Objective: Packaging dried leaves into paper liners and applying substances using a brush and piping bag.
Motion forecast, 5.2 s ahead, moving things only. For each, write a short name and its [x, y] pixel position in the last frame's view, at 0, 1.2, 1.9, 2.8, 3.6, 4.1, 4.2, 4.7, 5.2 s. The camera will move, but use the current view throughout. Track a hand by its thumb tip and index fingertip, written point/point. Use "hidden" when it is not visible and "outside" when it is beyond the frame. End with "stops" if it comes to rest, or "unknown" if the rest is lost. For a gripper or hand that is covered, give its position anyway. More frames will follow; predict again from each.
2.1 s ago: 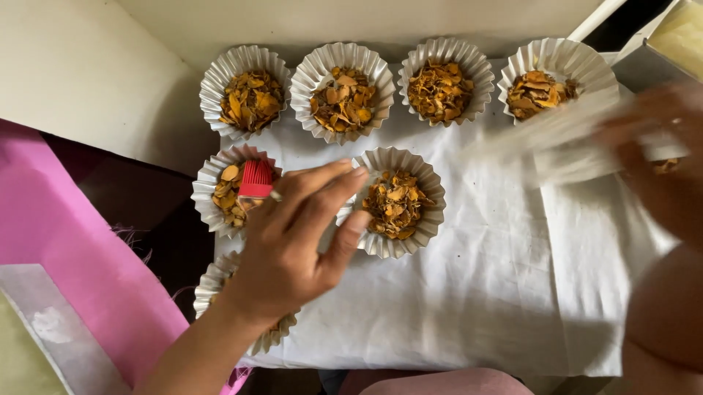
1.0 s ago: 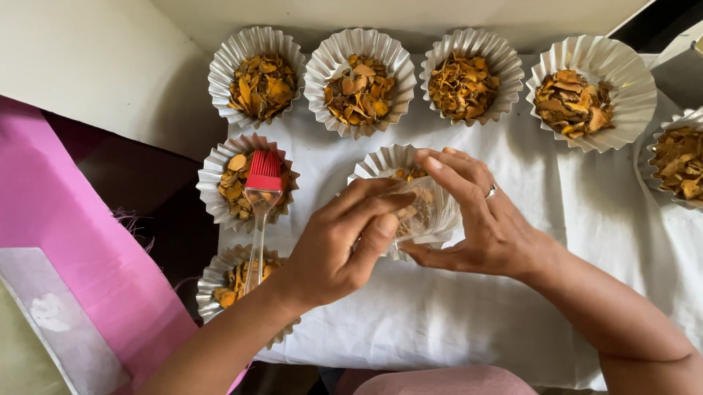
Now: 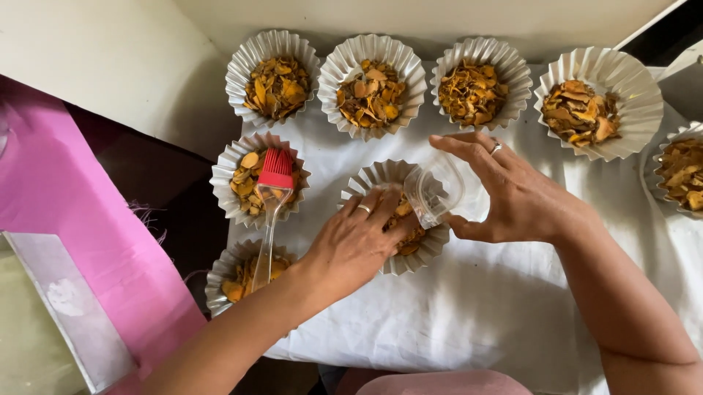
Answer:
clear plastic bag: [442, 191] [455, 190] [434, 207] [434, 203] [440, 195] [441, 194] [441, 194] [446, 202] [437, 206]
left hand: [393, 247]/[409, 217] [384, 228]/[397, 215] [397, 231]/[402, 199] [391, 222]/[424, 188] [365, 225]/[392, 213] [367, 229]/[388, 221] [363, 230]/[387, 221] [353, 206]/[379, 192] [405, 211]/[405, 209]
right hand: [447, 224]/[436, 140] [451, 223]/[436, 138] [431, 236]/[415, 159] [432, 235]/[419, 145] [443, 222]/[430, 137] [442, 222]/[431, 139] [443, 221]/[431, 139] [444, 230]/[424, 151] [432, 240]/[413, 160]

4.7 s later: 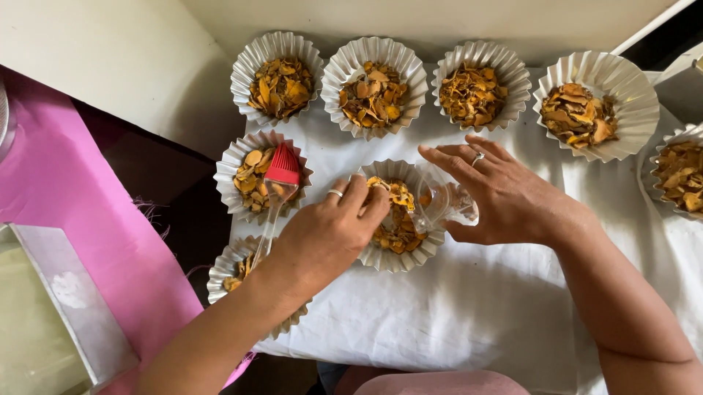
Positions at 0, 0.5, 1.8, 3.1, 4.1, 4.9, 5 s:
clear plastic bag: [444, 201] [435, 204] [446, 194] [448, 189] [438, 192] [469, 169] [484, 157]
pile of dried orange slices: [397, 212] [409, 211] [412, 218] [405, 220] [406, 210] [463, 173] [481, 160]
left hand: [352, 204]/[378, 190] [403, 209]/[403, 206] [395, 217]/[414, 193] [382, 209]/[391, 204] [418, 242]/[412, 183] [416, 234]/[404, 206] [411, 224]/[420, 214]
right hand: [442, 228]/[422, 151] [430, 239]/[412, 160] [443, 232]/[429, 141] [443, 223]/[429, 141] [430, 225]/[428, 137] [453, 201]/[465, 117] [465, 185]/[485, 102]

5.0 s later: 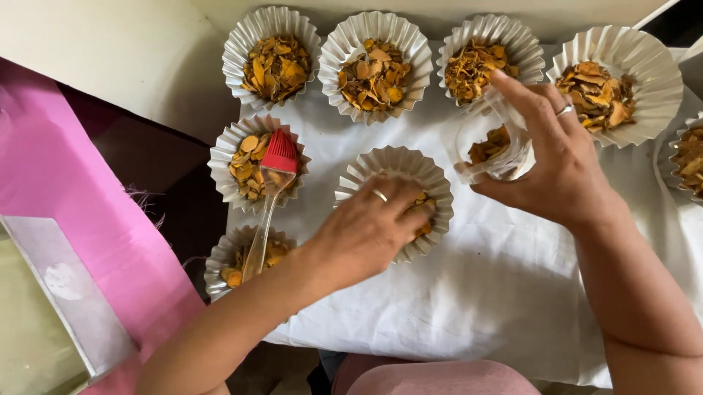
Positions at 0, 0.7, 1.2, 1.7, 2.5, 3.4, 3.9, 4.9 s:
clear plastic bag: [493, 143] [459, 166] [450, 181] [453, 191] [452, 180] [450, 179] [448, 181] [437, 192]
pile of dried orange slices: [490, 146] [455, 173] [448, 183] [444, 195] [437, 182] [433, 179] [432, 183] [428, 192]
left hand: [413, 213]/[423, 203] [383, 219]/[392, 203] [390, 220]/[398, 215] [385, 200]/[394, 188] [386, 211]/[385, 188] [381, 223]/[397, 200] [365, 214]/[388, 218] [422, 217]/[419, 184]
right hand: [472, 172]/[496, 82] [452, 197]/[451, 108] [447, 209]/[435, 125] [445, 221]/[425, 139] [449, 220]/[440, 124] [441, 210]/[436, 123] [443, 212]/[431, 131] [423, 226]/[423, 137]

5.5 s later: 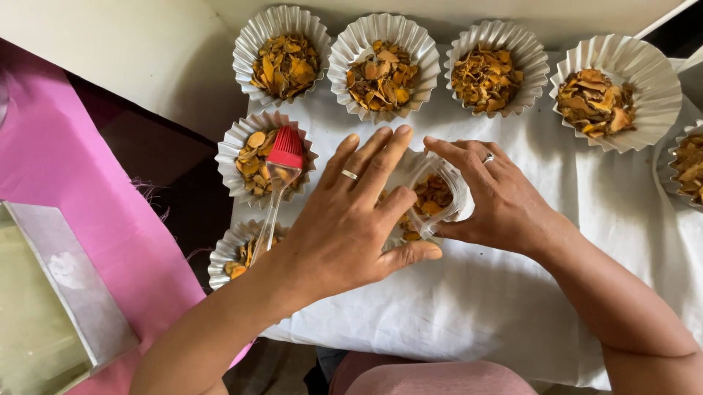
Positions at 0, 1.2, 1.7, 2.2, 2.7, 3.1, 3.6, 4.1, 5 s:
clear plastic bag: [436, 194] [453, 186] [485, 154] [477, 158] [472, 161] [467, 166] [459, 170] [453, 176] [445, 184]
pile of dried orange slices: [431, 196] [446, 184] [480, 152] [474, 156] [468, 159] [462, 162] [452, 167] [444, 170] [429, 179]
left hand: [441, 257]/[409, 200] [423, 237]/[418, 193] [409, 224]/[429, 201] [364, 209]/[382, 202] [396, 228]/[388, 207] [382, 213]/[397, 194] [374, 221]/[395, 211] [372, 207]/[391, 208] [420, 197]/[436, 193]
right hand: [432, 227]/[432, 141] [439, 222]/[450, 121] [469, 193]/[487, 86] [469, 200]/[477, 92] [466, 206]/[467, 98] [463, 206]/[461, 106] [452, 205]/[451, 115] [447, 207]/[441, 119] [425, 206]/[434, 133]

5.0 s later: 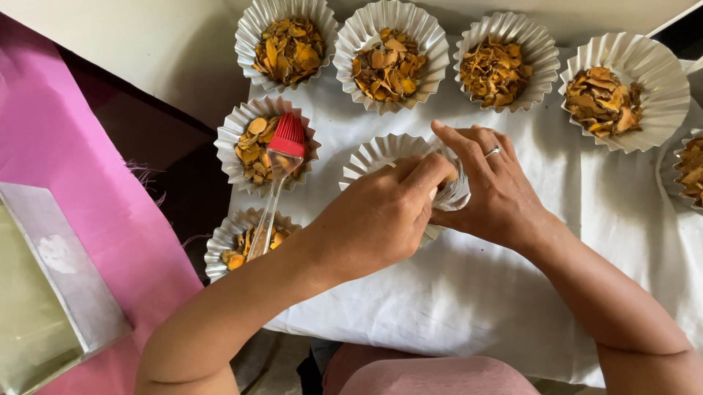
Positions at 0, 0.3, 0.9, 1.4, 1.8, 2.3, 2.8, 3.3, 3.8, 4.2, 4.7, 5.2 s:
clear plastic bag: [449, 179] [439, 178] [435, 193] [464, 156] [459, 159] [456, 161] [454, 164] [451, 165] [441, 190] [438, 180] [450, 168] [463, 156]
pile of dried orange slices: [433, 174] [428, 177] [422, 199] [457, 153] [452, 155] [448, 157] [444, 158] [442, 161] [429, 186] [429, 177] [440, 162] [455, 150]
fluted silver cup: [395, 191] [395, 191] [395, 191] [395, 191] [395, 191] [395, 191] [395, 191] [395, 191] [395, 191] [395, 191] [390, 178] [409, 178]
left hand: [426, 191]/[443, 187] [404, 179]/[415, 155] [430, 198]/[418, 158] [365, 209]/[383, 188] [375, 208]/[395, 200] [364, 213]/[384, 197] [378, 215]/[394, 212] [377, 210]/[399, 210] [424, 185]/[421, 180] [376, 182]/[397, 167] [364, 226]/[375, 215] [381, 208]/[426, 194]
right hand: [427, 201]/[441, 127] [423, 218]/[442, 124] [414, 241]/[430, 150] [440, 205]/[471, 98] [437, 207]/[465, 103] [434, 206]/[460, 105] [432, 205]/[455, 107] [432, 206]/[451, 109] [415, 229]/[432, 135] [419, 223]/[439, 124] [430, 208]/[452, 108] [442, 197]/[471, 92]

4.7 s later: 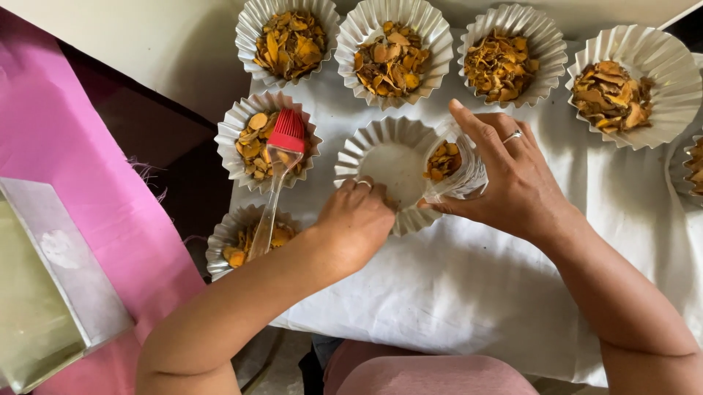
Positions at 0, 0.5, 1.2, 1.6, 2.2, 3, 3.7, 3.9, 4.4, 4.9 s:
clear plastic bag: [453, 167] [467, 155] [466, 154] [465, 156] [463, 155] [470, 165] [481, 145] [484, 143] [477, 147] [472, 149]
pile of dried orange slices: [443, 161] [458, 149] [456, 150] [455, 150] [452, 150] [457, 156] [474, 139] [475, 138] [466, 143] [462, 145]
fluted silver cup: [392, 177] [411, 176] stops
left hand: [366, 224]/[377, 214] [382, 206]/[428, 193] [402, 207]/[421, 204] [390, 200]/[408, 202] [403, 199]/[424, 197] [451, 152]/[450, 152] [406, 160]/[402, 156] [378, 202]/[398, 189] [378, 199]/[398, 200] [380, 200]/[400, 204]
right hand: [432, 208]/[456, 106] [445, 197]/[475, 89] [443, 196]/[474, 92] [442, 195]/[472, 92] [439, 196]/[471, 93] [442, 199]/[464, 99] [454, 190]/[494, 81] [456, 189]/[495, 77] [449, 190]/[484, 83] [443, 192]/[480, 85]

